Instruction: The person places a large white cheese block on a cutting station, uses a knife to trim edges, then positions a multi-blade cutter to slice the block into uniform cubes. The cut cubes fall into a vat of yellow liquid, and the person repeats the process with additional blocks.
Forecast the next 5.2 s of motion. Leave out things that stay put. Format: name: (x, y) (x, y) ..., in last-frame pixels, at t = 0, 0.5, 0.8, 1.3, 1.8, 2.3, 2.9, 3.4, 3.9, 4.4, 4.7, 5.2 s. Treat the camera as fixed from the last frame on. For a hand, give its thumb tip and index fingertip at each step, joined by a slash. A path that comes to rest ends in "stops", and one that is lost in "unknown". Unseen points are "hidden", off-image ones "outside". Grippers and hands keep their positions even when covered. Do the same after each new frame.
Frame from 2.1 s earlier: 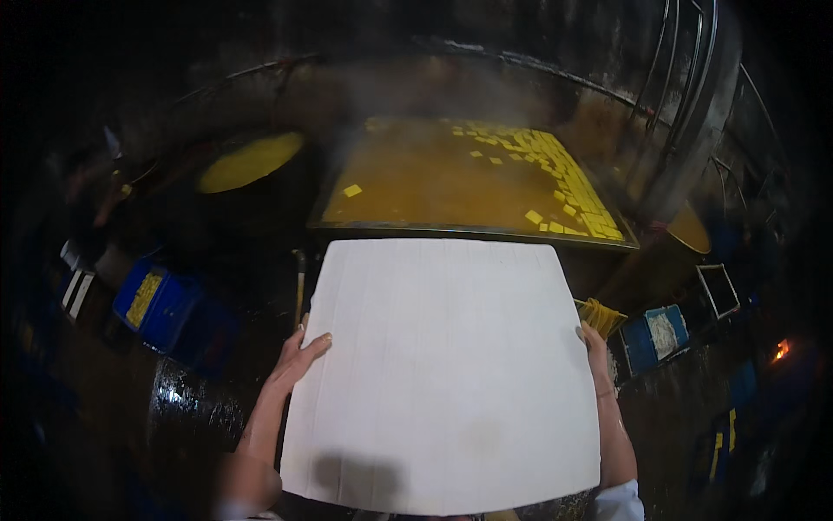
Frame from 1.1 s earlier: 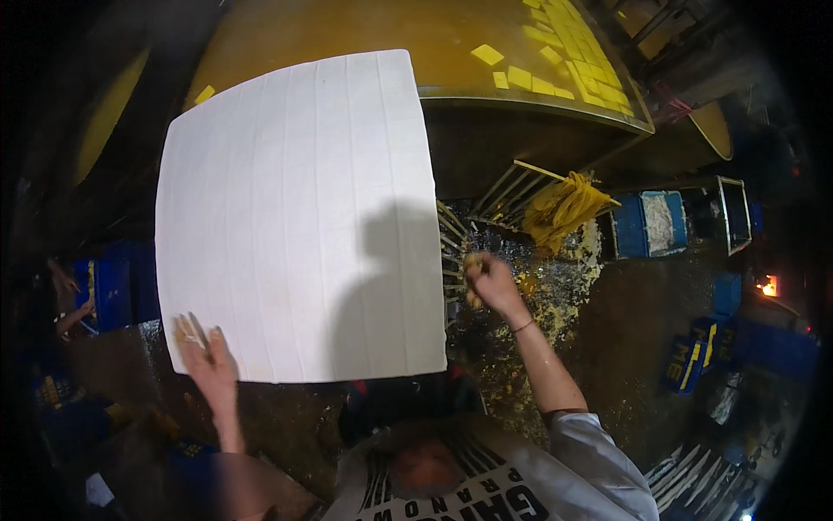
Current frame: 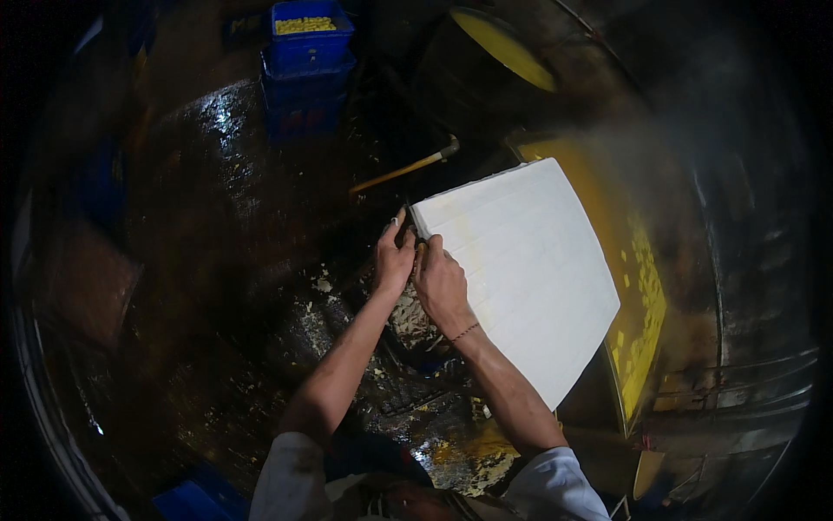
black-handled knife: (419, 232) (472, 329) (504, 395) (456, 419) (559, 324) (530, 191) (537, 170) (491, 193) (399, 230) (406, 363) (491, 456) (598, 354)
left hand: (409, 228)/(402, 209) (448, 278)/(440, 280) (488, 362)/(481, 360) (425, 378)/(434, 383) (401, 207)/(394, 215) (482, 194)/(480, 190) (537, 177)/(544, 177) (517, 186)/(513, 187) (427, 214)/(419, 223) (378, 263)/(373, 276) (467, 175)/(463, 181) (539, 291)/(551, 271)
right hand: (422, 253)/(432, 250) (478, 355)/(485, 354) (508, 417)/(513, 414) (468, 441)/(470, 441) (553, 347)/(553, 341) (526, 201)/(521, 206) (527, 172)/(533, 177) (467, 193)/(480, 194) (364, 236)/(375, 239) (376, 378)/(385, 376) (470, 469)/(475, 465) (591, 362)/(594, 361)

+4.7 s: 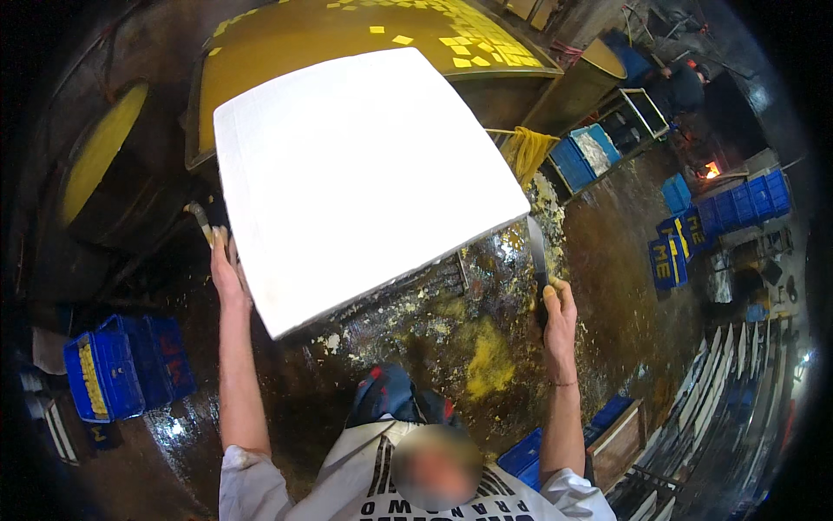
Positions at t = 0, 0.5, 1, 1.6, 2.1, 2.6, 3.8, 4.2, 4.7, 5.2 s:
black-handled knife: (539, 260) (454, 84) (404, 57) (460, 124) (502, 196) (483, 238) (669, 118) (546, 175) (501, 185) (510, 196)
slatted brass cutting grid: hidden hidden (485, 167) (485, 167) (485, 167) (466, 208) (501, 140) (364, 151) (353, 153) (364, 150)
left hand: (216, 235)/(223, 229) (359, 153)/(338, 131) (401, 58)/(391, 47) (435, 107)/(422, 104) (476, 167)/(458, 170) (496, 99)/(480, 107) (441, 291)/(436, 285) (254, 223)/(251, 222) (246, 225)/(238, 224) (258, 244)/(238, 241)
right hand: (546, 290)/(543, 279) (461, 96)/(460, 90) (411, 72)/(411, 66) (470, 143)/(469, 126) (515, 216)/(510, 192) (488, 252)/(485, 243) (637, 139)/(629, 116) (532, 204)/(527, 196) (502, 198)/(500, 182) (502, 199)/(500, 190)

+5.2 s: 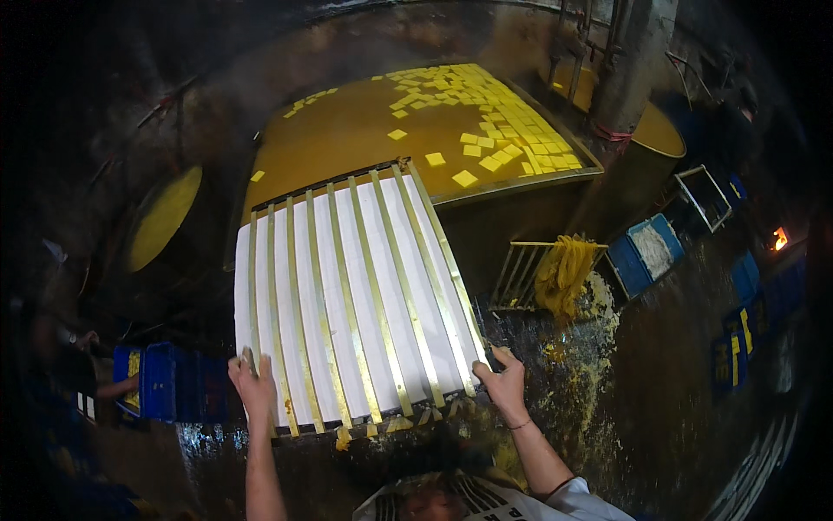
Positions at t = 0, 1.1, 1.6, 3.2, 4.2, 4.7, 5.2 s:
black-handled knife: (492, 359) (504, 330) (508, 324) (377, 411) (352, 409) (420, 193) (405, 165)
slatted brass cutting grid: (359, 294) (344, 297) stops
left hand: (261, 363)/(248, 356) (280, 428)/(285, 424) (282, 429)/(286, 425) (291, 488)/(285, 476) (330, 404)/(342, 405) (359, 311)/(332, 277) (361, 324)/(339, 284)
right hand: (478, 365)/(484, 350) (491, 359)/(498, 350) (493, 357)/(513, 341) (375, 409)/(384, 396) (356, 401)/(354, 400) (427, 196)/(423, 188) (393, 179)/(402, 175)

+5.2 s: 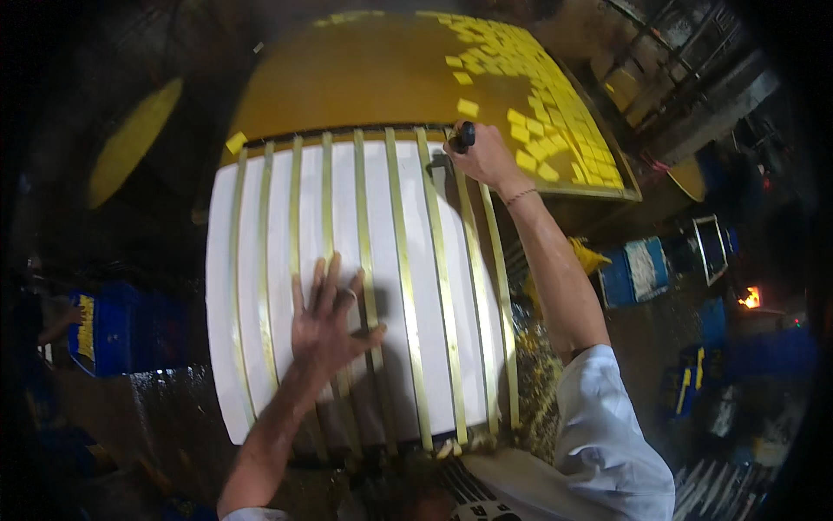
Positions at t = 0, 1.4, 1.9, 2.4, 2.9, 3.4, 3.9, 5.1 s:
black-handled knife: (463, 138) (408, 149) (350, 150) (374, 419) (342, 366) (284, 145) (235, 253) (223, 393)
left hand: (376, 332)/(352, 278) (385, 327)/(363, 276) (258, 290)/(243, 260) (240, 294)/(228, 265) (238, 296)/(228, 267) (250, 295)/(242, 265) (239, 295)/(229, 268) (257, 406)/(200, 348)
right hand: (445, 152)/(455, 149) (379, 174)/(394, 164) (334, 164)/(349, 158) (341, 421)/(354, 413) (316, 370)/(333, 359) (277, 155)/(282, 144) (220, 261)/(227, 251) (218, 405)/(220, 386)

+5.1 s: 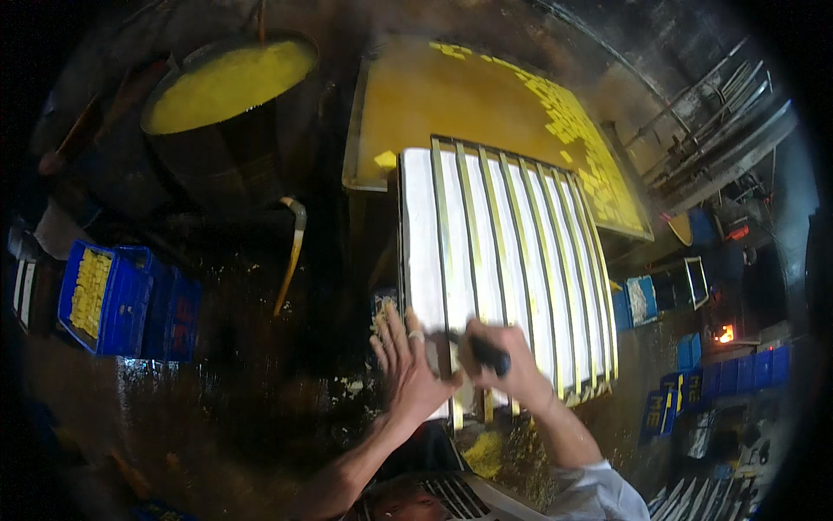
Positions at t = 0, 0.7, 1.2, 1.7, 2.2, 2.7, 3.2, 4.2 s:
black-handled knife: (479, 348) (629, 363) (586, 342) (643, 262) (567, 187) (566, 198) (565, 196) (560, 188)
slatted brass cutting grid: (518, 271) (534, 291) (501, 268) (523, 244) (504, 278) (499, 281) (497, 281) (479, 277)
left hand: (459, 372)/(408, 309) (417, 415)/(409, 405) (399, 414)/(400, 411) (562, 430)/(548, 427) (568, 384)/(558, 395) (555, 390)/(544, 406) (555, 390)/(543, 407) (595, 377)/(592, 378)
right hand: (463, 362)/(473, 341) (622, 375)/(625, 368) (584, 357)/(581, 348) (635, 277)/(626, 263) (572, 194)/(560, 181) (573, 204)/(555, 193) (571, 205)/(558, 192) (565, 199)/(558, 198)

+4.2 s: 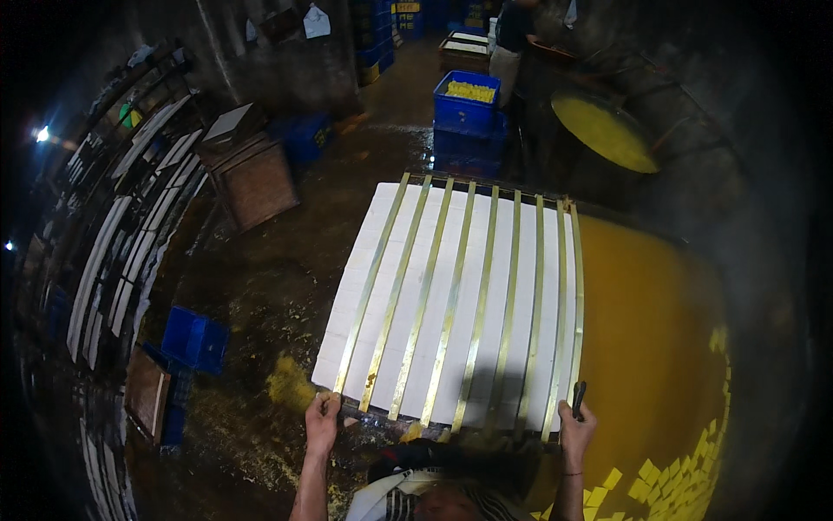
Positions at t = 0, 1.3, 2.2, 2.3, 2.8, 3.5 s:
black-handled knife: (578, 397) (585, 386) (535, 190) (541, 194) (511, 221) (478, 196)
left hand: (336, 397)/(338, 398) (482, 336)/(480, 290) (491, 342)/(491, 297) (496, 343)/(495, 299) (417, 283)/(416, 258) (387, 279)/(387, 255)
right hand: (564, 403)/(566, 400) (566, 383)/(565, 379) (526, 197)/(534, 197) (531, 199)/(539, 196) (494, 223)/(500, 224) (459, 204)/(465, 200)

